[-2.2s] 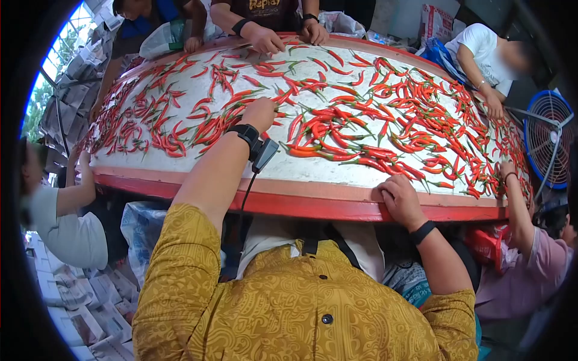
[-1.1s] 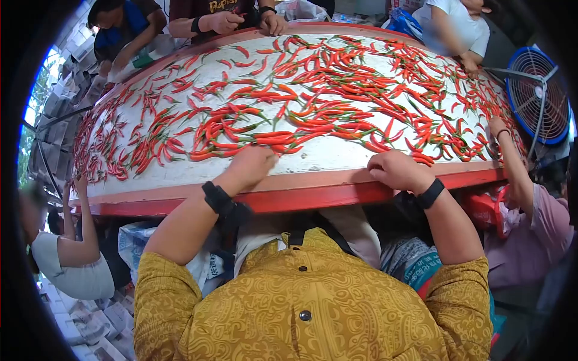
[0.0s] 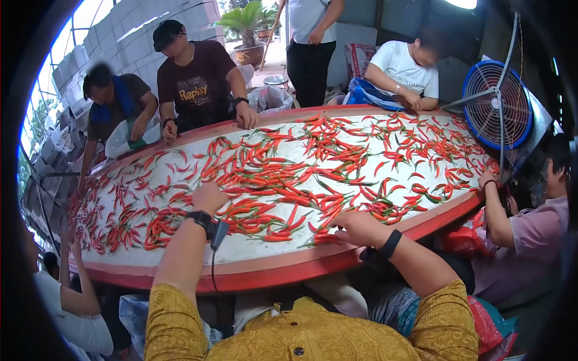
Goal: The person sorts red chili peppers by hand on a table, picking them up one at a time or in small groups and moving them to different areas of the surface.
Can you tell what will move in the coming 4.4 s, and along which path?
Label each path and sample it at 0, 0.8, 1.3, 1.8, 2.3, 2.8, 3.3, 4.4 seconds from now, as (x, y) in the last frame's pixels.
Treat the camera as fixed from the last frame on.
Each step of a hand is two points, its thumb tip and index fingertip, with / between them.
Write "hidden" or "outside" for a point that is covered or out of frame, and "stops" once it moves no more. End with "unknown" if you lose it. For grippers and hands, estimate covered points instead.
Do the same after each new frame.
red chili with green stem: (325, 237) (354, 236) (387, 227) (408, 219) (424, 213) (441, 206) hidden hidden
left hand: (223, 193)/(215, 191) (239, 168)/(234, 171) (196, 278)/(196, 272) (235, 324)/(224, 323) (405, 230)/(399, 228) (444, 215)/(438, 215) (450, 200)/(448, 195) (469, 191)/(468, 187)
right hand: (338, 231)/(335, 225) (366, 239)/(357, 233) (411, 229)/(403, 224) (427, 222)/(420, 220) (440, 205)/(436, 203) (456, 198)/(455, 199) (467, 190)/(464, 190) (444, 154)/(439, 154)

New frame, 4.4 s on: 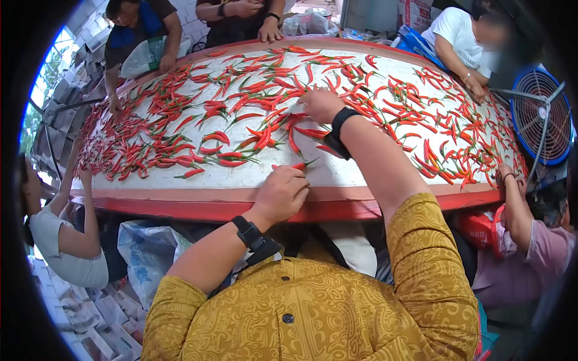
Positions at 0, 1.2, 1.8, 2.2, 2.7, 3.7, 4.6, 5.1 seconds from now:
green chili stem pieces: hidden hidden (362, 139) (383, 144) (456, 180) (444, 140) (492, 163) (508, 174)
left hand: (304, 191)/(306, 184) (356, 131)/(356, 124) (362, 140)/(360, 136) (382, 151)/(374, 152) (459, 185)/(456, 183) (444, 144)/(443, 140) (496, 165)/(490, 164) (510, 176)/(507, 175)
right hand: (307, 109)/(304, 108) (364, 148)/(356, 130) (441, 170)/(435, 163) (467, 176)/(462, 171) (483, 177)/(480, 170) (501, 174)/(499, 166) (516, 179)/(514, 173) (522, 176)/(521, 171)

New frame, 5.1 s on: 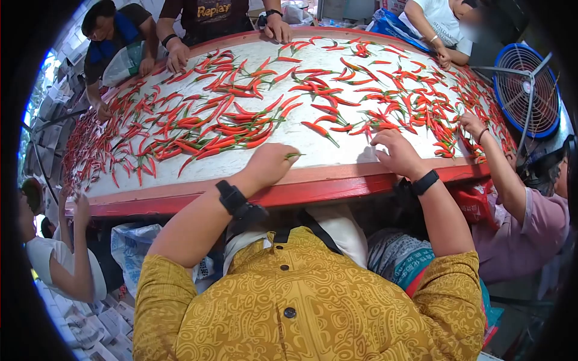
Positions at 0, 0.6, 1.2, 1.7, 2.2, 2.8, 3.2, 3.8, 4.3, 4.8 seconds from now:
green chili stem pieces: (292, 155) (300, 89) (299, 74) (298, 63) (341, 111) hidden hidden hidden hidden hidden
left hand: (295, 160)/(294, 158) (304, 94)/(300, 91) (303, 81)/(296, 79) (307, 66)/(306, 68) (349, 114)/(346, 111) (304, 269)/(288, 261) (459, 187)/(451, 187) (476, 147)/(474, 142) (486, 157)/(483, 153) (495, 165)/(493, 159)
right hand: (377, 153)/(374, 142) (402, 164)/(401, 149) (428, 163)/(429, 155) (450, 161)/(450, 155) (471, 152)/(469, 147) (474, 152)/(470, 144) (478, 159)/(473, 156) (494, 154)/(491, 150) (501, 153)/(498, 154) (503, 155)/(501, 156)

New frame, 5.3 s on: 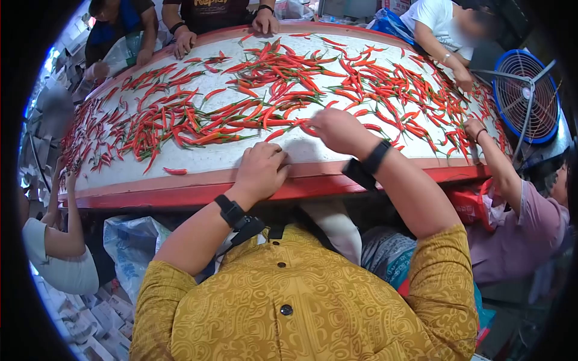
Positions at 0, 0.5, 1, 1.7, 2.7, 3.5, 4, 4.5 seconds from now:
small bunch of red chili pieces: hidden hidden hidden (366, 151) hidden (438, 144) (455, 144) (468, 143)
short red chili: (309, 130) (304, 113) hidden hidden hidden hidden hidden hidden
left hand: (285, 171)/(285, 157) (304, 156)/(307, 147) (287, 130)/(286, 115) (380, 160)/(371, 150) (386, 124)/(386, 111) (442, 146)/(438, 139) (467, 154)/(465, 151) (470, 144)/(469, 133)
right hand: (317, 132)/(311, 128) (316, 105)/(315, 99) (391, 134)/(392, 127) (428, 146)/(424, 137) (459, 159)/(454, 157) (479, 161)/(475, 159) (491, 157)/(487, 155) (495, 152)/(492, 151)

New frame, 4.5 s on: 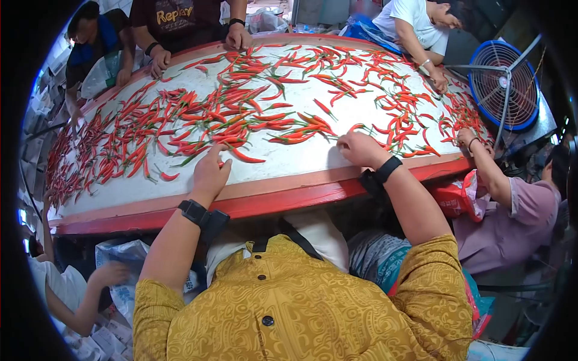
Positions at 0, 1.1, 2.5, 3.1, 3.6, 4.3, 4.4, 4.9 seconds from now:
small bunch of red chili pieces: (220, 162) (319, 163) (397, 153) (422, 150) (443, 155) (442, 126) (442, 123) (454, 130)
left hand: (229, 162)/(225, 145) (321, 165)/(325, 153) (401, 153)/(399, 149) (425, 150)/(422, 146) (445, 156)/(445, 153) (446, 127)/(445, 123) (443, 125)/(441, 122) (443, 120)/(440, 118)
right hand: (345, 155)/(341, 154) (425, 148)/(423, 148) (431, 131)/(424, 122) (451, 125)/(446, 116) (463, 149)/(459, 142) (472, 144)/(470, 141) (475, 145)/(472, 143) (483, 142)/(481, 136)

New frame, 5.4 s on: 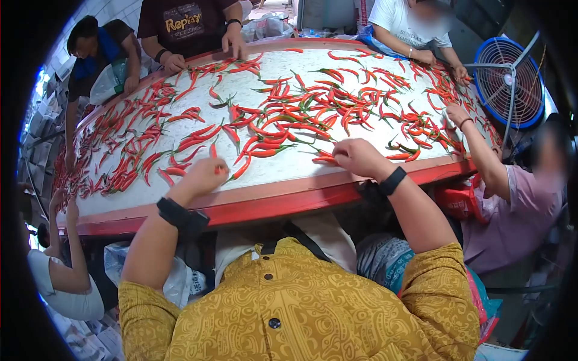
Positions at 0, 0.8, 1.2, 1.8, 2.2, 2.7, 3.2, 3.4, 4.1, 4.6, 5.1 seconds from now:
small bunch of red chili pieces: (219, 169) (305, 186) (332, 179) (387, 148) (388, 144) (410, 126) (435, 136) (424, 161) hidden hidden hidden
red chili with dark stem: hidden (389, 152) (409, 154) (401, 155) (395, 161) (417, 143) (440, 149) (429, 183) hidden hidden hidden
slender red chili: hidden hidden hidden hidden (408, 116) (411, 114) (443, 139) hidden hidden hidden hidden
left hand: (225, 175)/(224, 172) (312, 187)/(313, 180) (339, 178)/(339, 172) (397, 147)/(393, 146) (392, 138)/(391, 148) (419, 122)/(415, 125) (441, 131)/(437, 134) (425, 154)/(422, 161) (449, 190)/(444, 191) (450, 140)/(449, 130) (478, 155)/(475, 150)
right hand: (338, 160)/(335, 158) (399, 148)/(399, 144) (418, 150)/(415, 145) (406, 161)/(403, 154) (413, 121)/(411, 117) (415, 118)/(414, 114) (446, 148)/(446, 142) (467, 154)/(463, 147) (474, 154)/(471, 149) (487, 153)/(485, 150) (489, 151)/(487, 149)

